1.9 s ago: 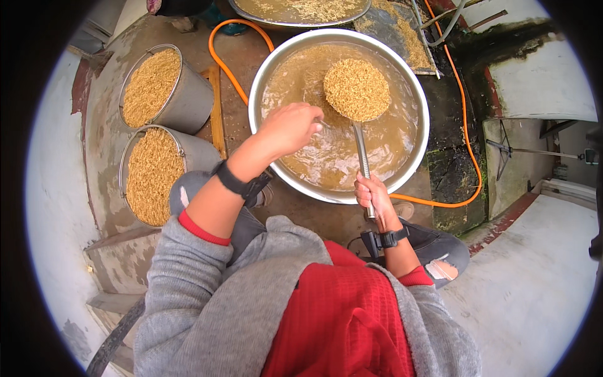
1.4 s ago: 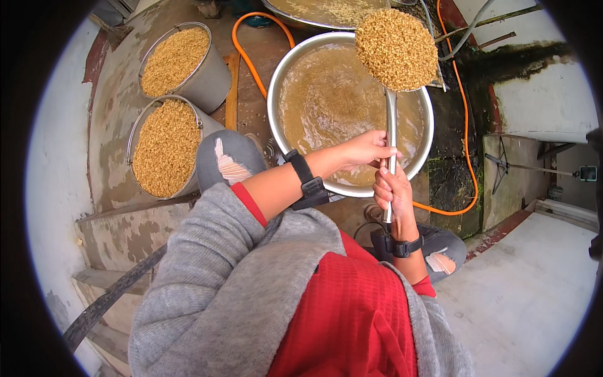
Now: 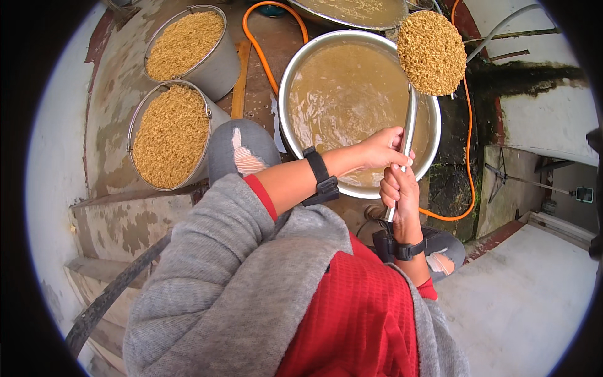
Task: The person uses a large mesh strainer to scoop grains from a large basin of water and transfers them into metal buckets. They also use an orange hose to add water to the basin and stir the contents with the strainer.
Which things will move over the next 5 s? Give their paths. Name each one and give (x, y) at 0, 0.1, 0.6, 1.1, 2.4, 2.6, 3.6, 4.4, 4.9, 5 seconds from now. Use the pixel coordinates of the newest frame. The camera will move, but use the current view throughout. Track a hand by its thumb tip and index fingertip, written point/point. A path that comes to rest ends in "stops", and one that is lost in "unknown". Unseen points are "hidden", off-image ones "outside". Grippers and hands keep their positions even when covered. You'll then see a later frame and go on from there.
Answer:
long-handled metal mesh strainer: (424, 74) (424, 73) (422, 72) (419, 71) (413, 70) (413, 71) (393, 74) (175, 74) (165, 117) (166, 117)
left hand: (409, 160)/(412, 145) (410, 160)/(412, 145) (411, 161)/(412, 146) (410, 164)/(411, 148) (410, 163)/(411, 145) (410, 163)/(411, 146) (349, 63)/(344, 51) (115, 157)/(125, 148) (119, 154)/(129, 143) (119, 154)/(129, 142)
right hand: (396, 164)/(396, 162) (397, 164)/(396, 162) (399, 162)/(398, 165) (400, 165)/(400, 171) (397, 166)/(395, 166) (397, 166)/(394, 162) (394, 164)/(391, 160) (288, 111)/(285, 105) (263, 116)/(260, 109) (265, 114)/(263, 107)

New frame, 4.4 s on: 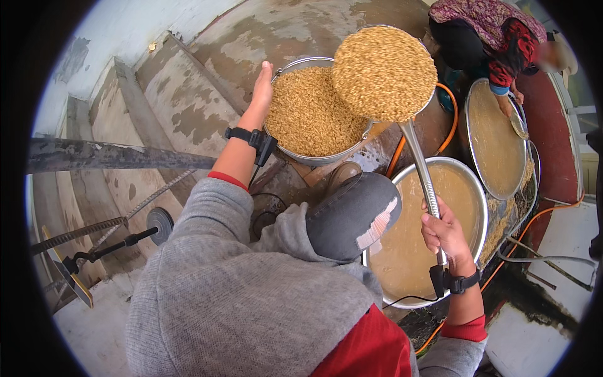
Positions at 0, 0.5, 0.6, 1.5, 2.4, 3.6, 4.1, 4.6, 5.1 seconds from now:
long-handled metal mesh strainer: (392, 94) (346, 103) (345, 103) (350, 96) (350, 88) (409, 74) (468, 216) (439, 244) (454, 248)
left hand: (265, 62)/(273, 65) (268, 64)/(280, 65) (269, 64)/(280, 66) (277, 68)/(288, 67) (282, 69)/(291, 68) (295, 78)/(294, 69) (286, 54)/(290, 45) (508, 267)/(519, 254) (486, 210)/(489, 204)
right hand: (424, 216)/(424, 208) (406, 197)/(407, 189) (408, 198)/(409, 189) (410, 192)/(413, 180) (408, 195)/(412, 179) (422, 198)/(423, 189) (429, 278)/(429, 270) (401, 268)/(401, 271) (411, 282)/(407, 274)

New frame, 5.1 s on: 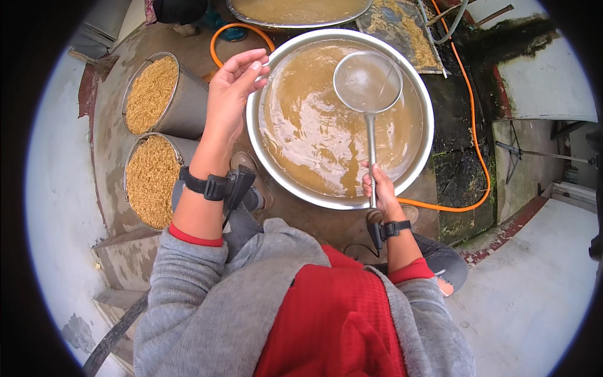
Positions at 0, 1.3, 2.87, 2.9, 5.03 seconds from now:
long-handled metal mesh strainer: (368, 95) (338, 159) (309, 123) (320, 118) (327, 71)
left hand: (260, 61)/(264, 51) (238, 46)/(245, 37) (225, 47)/(239, 37) (225, 47)/(239, 37) unknown
right hand: (374, 165)/(364, 164) (383, 237)/(370, 242) (351, 198)/(347, 191) (357, 199)/(352, 192) (331, 128)/(334, 129)

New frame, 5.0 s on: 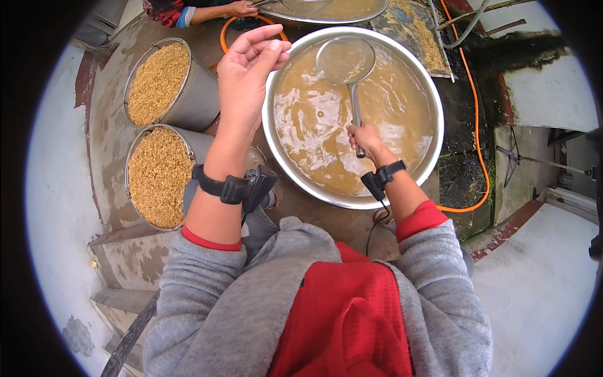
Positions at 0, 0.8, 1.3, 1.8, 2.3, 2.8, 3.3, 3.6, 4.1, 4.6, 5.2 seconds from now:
long-handled metal mesh strainer: (348, 70) (381, 165) (411, 111) (340, 72) (331, 157) (410, 144) (381, 74) (331, 78) (353, 106) (410, 124) (463, 53)
right hand: (348, 127)/(350, 129) (402, 227)/(391, 224) (406, 149)/(406, 152) (351, 136)/(355, 134) (377, 230)/(364, 226) (408, 182)/(404, 183) (374, 120)/(377, 125) (348, 143)/(349, 140) (362, 166)/(350, 162) (398, 169)/(393, 166) (456, 114)/(456, 114)

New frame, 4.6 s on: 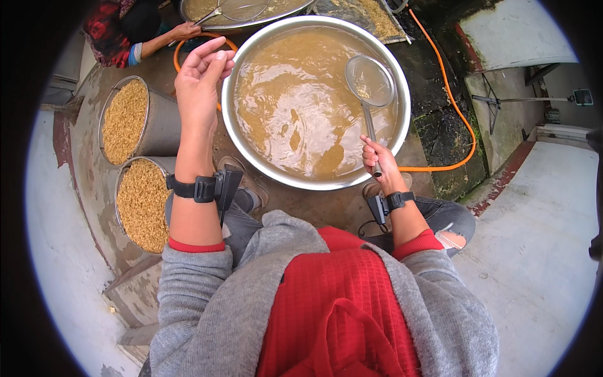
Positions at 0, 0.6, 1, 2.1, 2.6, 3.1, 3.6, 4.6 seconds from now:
long-handled metal mesh strainer: (368, 91) (403, 9) outside (294, 35) (302, 79) (296, 56) (262, 87) (360, 50)
left hand: (222, 53)/(223, 40) (233, 61)/(234, 54) (230, 69)/(246, 82) (157, 77)/(158, 63) (160, 72)/(160, 59) (160, 72)/(160, 60) (162, 69)/(164, 58) (168, 69)/(169, 58)
right hand: (369, 138)/(363, 137) (412, 69)/(412, 69) (384, 43)/(391, 32) (341, 69)/(335, 48) (370, 116)/(354, 91) (388, 100)/(368, 68) (317, 105)/(305, 92) (409, 110)/(409, 85)

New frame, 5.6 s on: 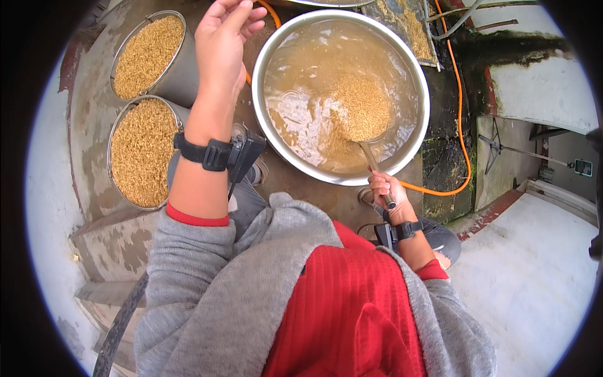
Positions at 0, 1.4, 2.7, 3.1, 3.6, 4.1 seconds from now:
long-handled metal mesh strainer: (362, 124) (363, 162) (341, 59) (344, 96) (337, 130) (328, 96)
right hand: (376, 169)/(383, 177) (374, 196)/(375, 196) (373, 120)/(373, 92) (376, 166)/(378, 134) (371, 197)/(378, 168) (350, 164)/(359, 137)

